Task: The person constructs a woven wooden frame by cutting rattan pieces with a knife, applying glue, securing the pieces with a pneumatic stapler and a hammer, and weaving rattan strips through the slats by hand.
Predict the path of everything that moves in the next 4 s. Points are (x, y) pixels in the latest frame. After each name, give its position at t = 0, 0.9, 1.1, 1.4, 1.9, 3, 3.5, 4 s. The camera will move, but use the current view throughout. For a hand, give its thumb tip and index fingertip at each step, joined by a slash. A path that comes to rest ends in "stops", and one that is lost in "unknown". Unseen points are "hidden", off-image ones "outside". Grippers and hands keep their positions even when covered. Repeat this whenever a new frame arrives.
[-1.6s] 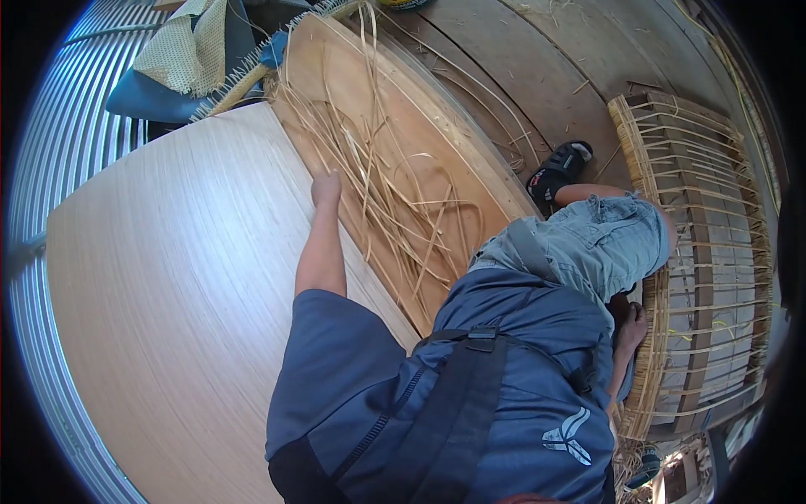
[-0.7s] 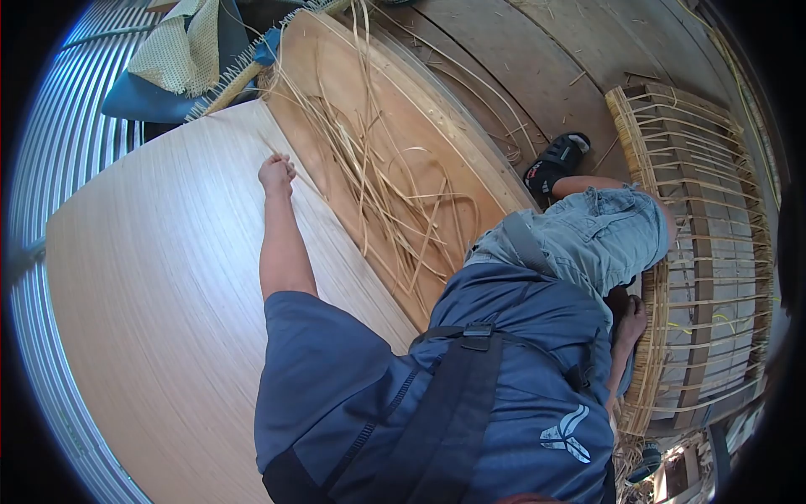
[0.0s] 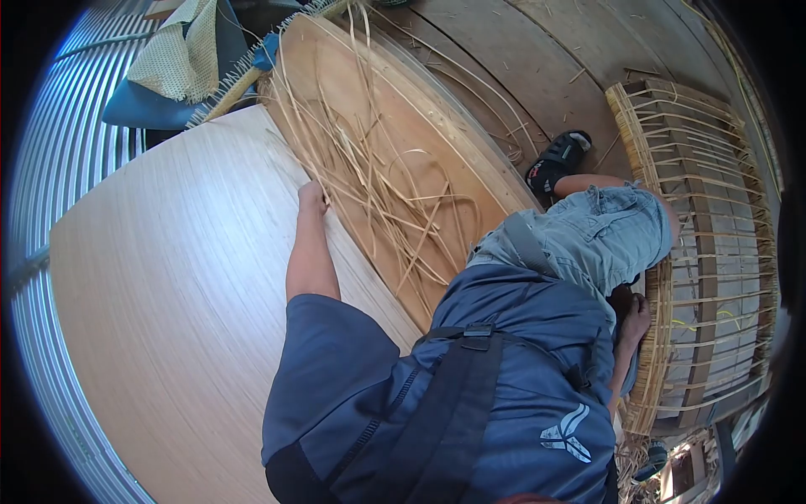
left hand: (320, 182)/(324, 181) (323, 158)/(325, 156) (312, 170)/(308, 172) (356, 156)/(340, 161) (335, 160)/(338, 161) (317, 124)/(313, 118) (302, 112)/(303, 113) (294, 101)/(291, 98)

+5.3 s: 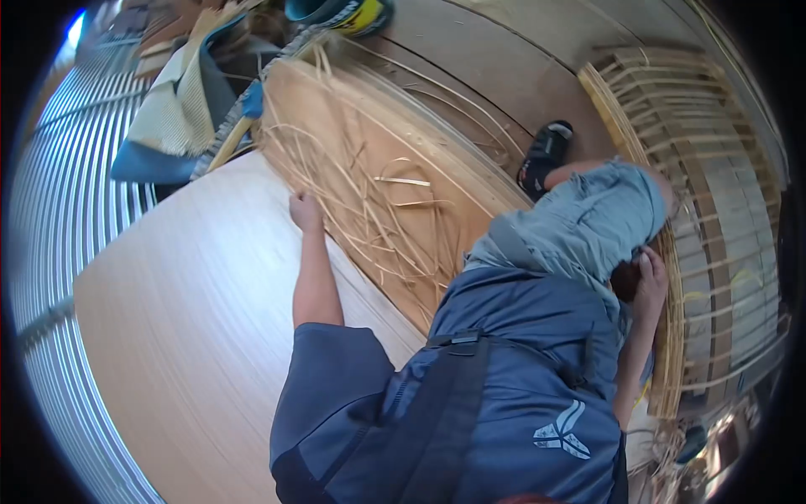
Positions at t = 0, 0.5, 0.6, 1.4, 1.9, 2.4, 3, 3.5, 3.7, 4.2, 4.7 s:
bunch of loose rattan strips: (359, 212) (367, 209) (366, 212) (366, 221) (364, 215) (367, 207) (391, 180) stops
short rattan strip: hidden hidden hidden hidden hidden hidden (527, 62) (682, 283) (699, 297) (694, 187) (576, 71)
left hand: (307, 195)/(306, 194) (348, 179)/(346, 184) (340, 178)/(343, 179) (335, 213)/(336, 218) (324, 201)/(325, 200) (326, 188)/(334, 191) (475, 142)/(474, 147) (640, 232)/(633, 226) (657, 191)/(649, 184) (606, 60)/(598, 56) (560, 58)/(556, 56)
right hand: (645, 255)/(641, 248) (644, 258)/(641, 252) (643, 265)/(640, 258) (645, 256)/(641, 250) (645, 257)/(641, 252) (646, 259)/(642, 254) (651, 233)/(642, 231) (705, 326)/(703, 322) (703, 374)/(702, 370) (711, 316)/(711, 309) (702, 290)/(699, 286)

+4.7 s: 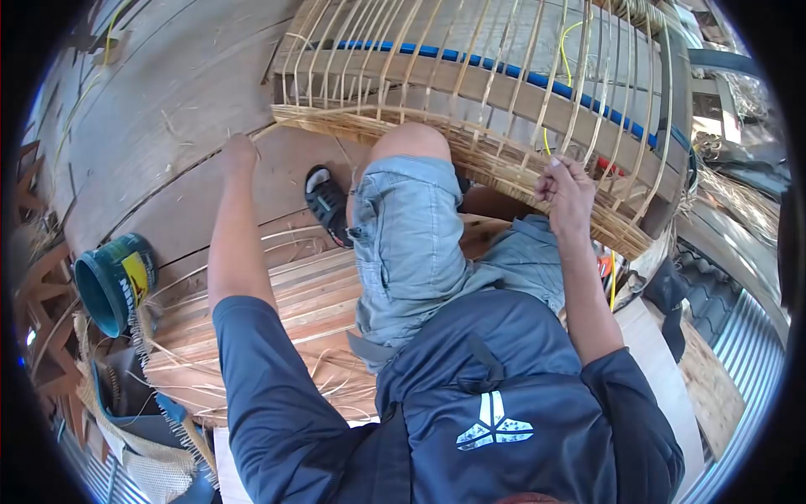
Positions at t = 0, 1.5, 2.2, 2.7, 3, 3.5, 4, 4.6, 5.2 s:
bunch of loose rattan strips: (321, 384) (302, 413) (283, 399) (283, 399) (283, 399) (283, 399) (283, 399) (283, 399) (292, 399)
long curved rattan strip: (280, 234) (280, 234) (280, 234) (236, 249) (219, 249) (175, 290) (136, 287) (297, 263) (263, 240)
left hand: (246, 143)/(243, 143) (238, 414)/(239, 409) (278, 399)/(281, 399) (314, 219)/(321, 229) (247, 226)/(249, 223) (213, 258)/(210, 252) (230, 330)/(223, 320) (247, 385)/(249, 378) (270, 418)/(273, 419)
right hand: (556, 160)/(550, 157) (519, 181)/(514, 162) (512, 180)/(512, 167) (513, 177)/(511, 170) (514, 169)/(514, 166) (518, 174)/(516, 167) (509, 178)/(505, 173) (401, 316)/(379, 300) (374, 298)/(355, 275)

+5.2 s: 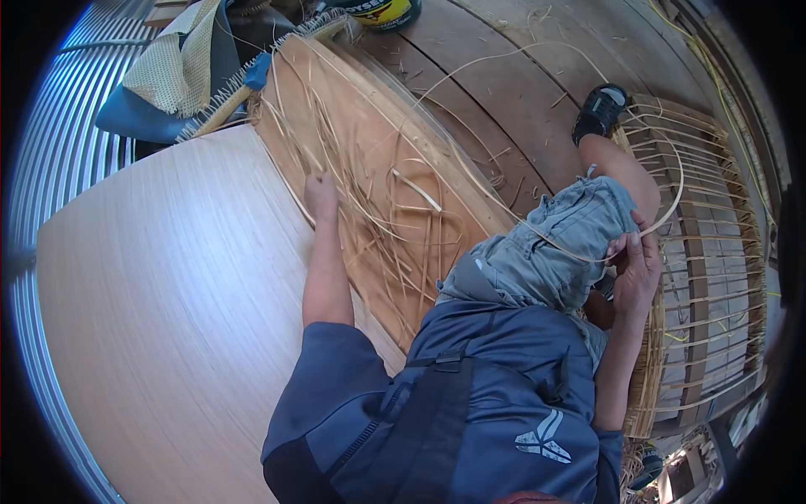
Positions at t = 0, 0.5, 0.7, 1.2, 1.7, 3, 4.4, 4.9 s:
bunch of loose rattan strips: (353, 195) (348, 203) (322, 211) (326, 199) (343, 212) (366, 229) stops
long curved rattan strip: (674, 151) (498, 84) (556, 96) (570, 81) (560, 73) (648, 273) (728, 307) (684, 278)
left hand: (328, 175)/(323, 179) (376, 194)/(358, 175) (330, 213)/(324, 201) (364, 153)/(359, 149) (301, 131)/(303, 124) (491, 261)/(500, 236) (597, 81)/(588, 69) (506, 90)/(495, 94)
right hand: (634, 230)/(629, 213) (766, 273)/(767, 254) unknown

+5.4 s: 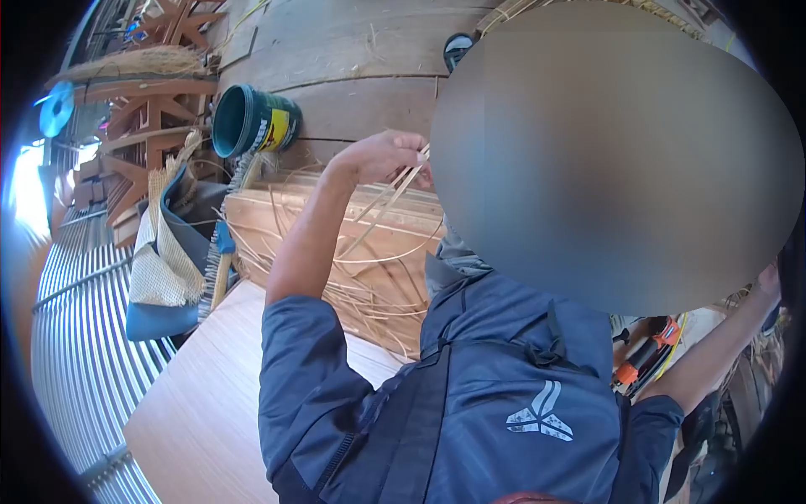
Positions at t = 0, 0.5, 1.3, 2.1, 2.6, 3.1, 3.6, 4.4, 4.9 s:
long curved rattan strip: (409, 174) (351, 120) hidden (423, 8) (451, 47) hidden hidden hidden hidden
left hand: (428, 158)/(431, 164) (316, 185)/(320, 181) (216, 218)/(200, 220) (310, 272)/(310, 275) (511, 149)/(529, 159) (228, 185)/(230, 178) (331, 323)/(315, 332) (550, 171)/(560, 150) unknown

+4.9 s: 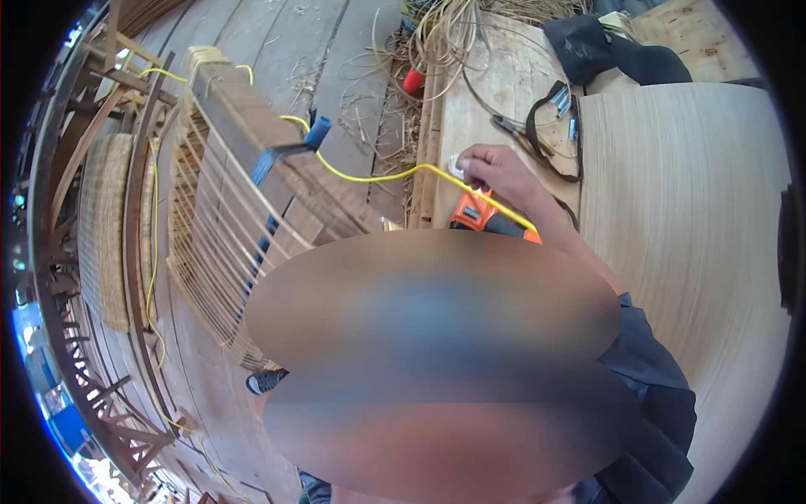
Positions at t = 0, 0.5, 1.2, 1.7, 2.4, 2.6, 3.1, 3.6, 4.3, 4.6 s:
long thin rattan strip: hidden hidden (494, 32) (502, 21) (498, 71) (467, 107) (427, 137) (492, 326) (392, 349) (392, 348)
left hand: outside/(504, 496) (425, 278)/(432, 255) (426, 274)/(436, 277) (425, 267)/(435, 271) (419, 278)/(428, 277) (422, 282)/(429, 280) (456, 199)/(465, 193) (448, 295)/(451, 292) (217, 365)/(230, 343) (214, 347)/(228, 323)
right hand: (461, 168)/(458, 176) (493, 103)/(493, 98) (521, 30)/(526, 17) (520, 32)/(527, 33) (534, 96)/(537, 95) (508, 140)/(512, 139) (488, 194)/(483, 188) (484, 223)/(484, 219) (511, 174)/(512, 171) (510, 177)/(510, 176)

